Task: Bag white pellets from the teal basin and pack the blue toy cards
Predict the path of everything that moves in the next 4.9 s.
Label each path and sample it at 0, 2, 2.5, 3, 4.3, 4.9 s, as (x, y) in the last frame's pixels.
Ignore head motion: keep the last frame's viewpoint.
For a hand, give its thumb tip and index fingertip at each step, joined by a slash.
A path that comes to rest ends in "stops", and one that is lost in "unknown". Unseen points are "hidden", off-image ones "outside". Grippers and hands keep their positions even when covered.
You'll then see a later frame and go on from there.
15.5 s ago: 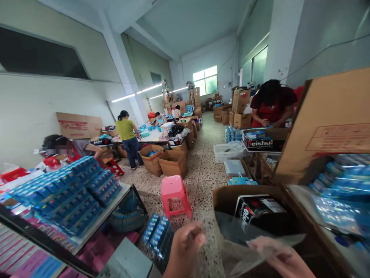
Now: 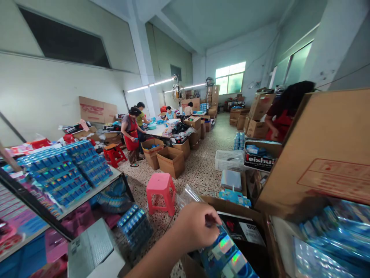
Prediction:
clear plastic bag: (213, 236) (247, 228) (240, 235) (267, 276) outside outside
pack of blue toy card boxes: (224, 253) (251, 250) (242, 253) outside outside outside
left hand: (213, 229)/(222, 227) (232, 240)/(248, 260) (225, 260)/(221, 211) unknown

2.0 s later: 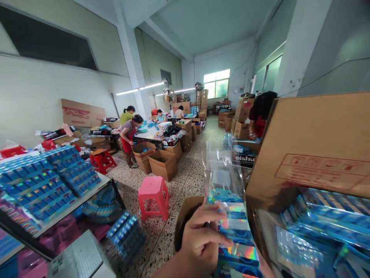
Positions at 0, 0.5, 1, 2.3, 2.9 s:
clear plastic bag: (230, 216) (226, 225) (251, 260) outside outside
pack of blue toy card boxes: (233, 236) (227, 241) outside outside outside
left hand: (218, 229)/(231, 244) (213, 249)/(210, 206) unknown

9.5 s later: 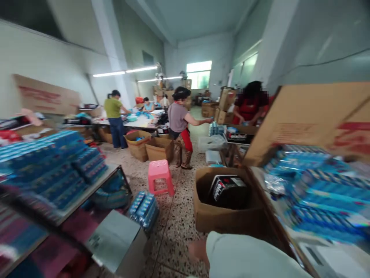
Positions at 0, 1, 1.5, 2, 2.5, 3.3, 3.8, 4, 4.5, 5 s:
white digital scale: (330, 262) (330, 262) (330, 262) (330, 262) (333, 267) (324, 272) (321, 265) (277, 223) (231, 185) (223, 164)

